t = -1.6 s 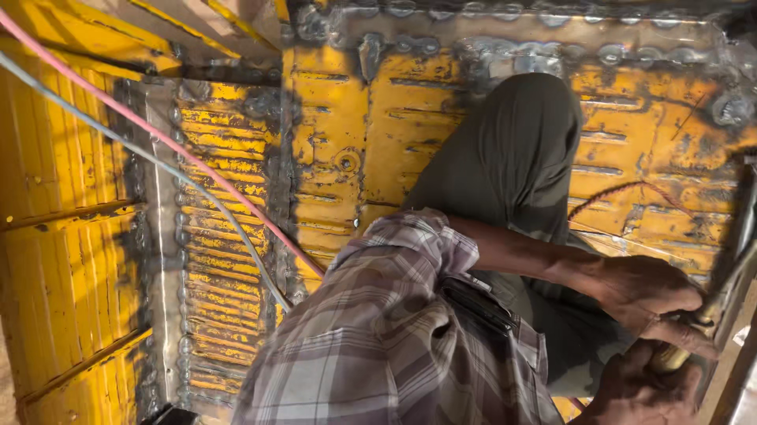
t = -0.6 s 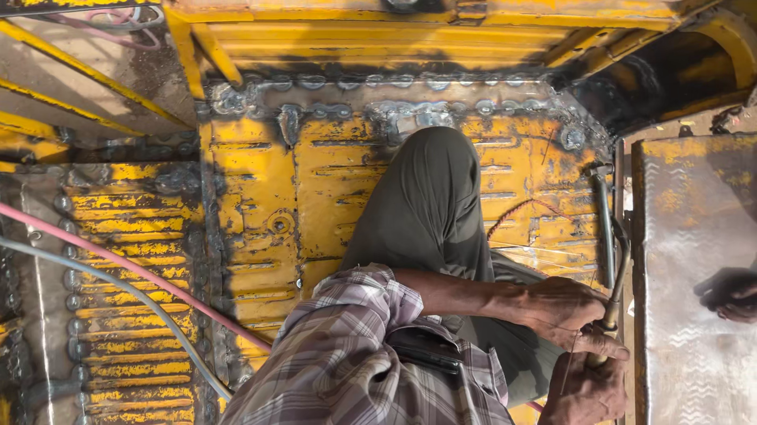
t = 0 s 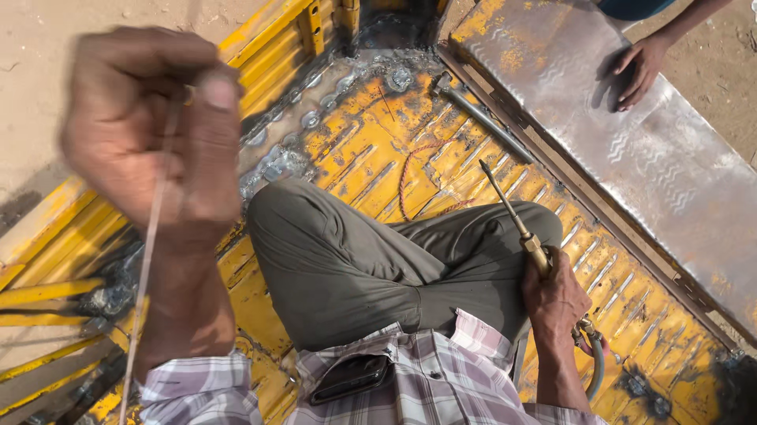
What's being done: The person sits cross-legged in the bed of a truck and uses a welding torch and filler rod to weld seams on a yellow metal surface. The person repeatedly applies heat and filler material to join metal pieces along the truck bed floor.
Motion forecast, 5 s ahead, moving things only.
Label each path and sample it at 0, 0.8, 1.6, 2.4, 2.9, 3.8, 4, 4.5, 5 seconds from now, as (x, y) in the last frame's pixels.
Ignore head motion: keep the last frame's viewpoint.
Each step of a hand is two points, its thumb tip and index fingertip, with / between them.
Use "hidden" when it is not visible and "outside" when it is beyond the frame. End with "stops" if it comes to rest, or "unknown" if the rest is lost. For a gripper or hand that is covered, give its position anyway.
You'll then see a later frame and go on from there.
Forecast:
brass gas welding torch: (531, 243) (556, 83) (526, 101) (524, 102) (570, 56) outside outside outside outside
long thin filler rod: (157, 201) (350, 1) (356, 14) (353, 20) outside outside outside outside outside
left hand: (209, 69)/(207, 71) outside (391, 19)/(389, 11) (383, 29)/(378, 17) outside outside outside outside outside
right hand: (530, 254)/(551, 247) (554, 120)/(574, 122) (534, 116)/(551, 124) (532, 118)/(541, 121) (566, 78)/(585, 85) outside outside outside outside

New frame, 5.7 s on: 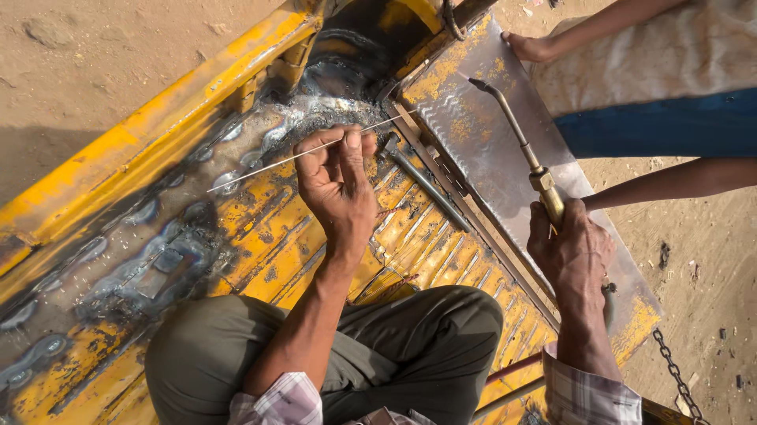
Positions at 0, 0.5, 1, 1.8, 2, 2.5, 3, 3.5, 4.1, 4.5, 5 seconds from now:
brass gas welding torch: (542, 179) (533, 134) (525, 125) (527, 121) (522, 119) (520, 118) (524, 117) (528, 118) stops
long thin filler rod: (313, 150) (314, 111) (320, 108) (331, 105) (330, 107) (331, 108) (334, 107) stops
left hand: (355, 138)/(342, 132) (312, 118)/(304, 113) (312, 118)/(306, 114) (315, 120)/(310, 117) (317, 121)/(310, 118) (319, 121)/(313, 119) (322, 123)/(316, 119) stops
right hand: (537, 205)/(558, 216) (524, 174)/(557, 187) (519, 159)/(543, 158) (522, 154)/(547, 158) (519, 151)/(544, 156) (517, 150)/(542, 153) (519, 149)/(547, 155) stops

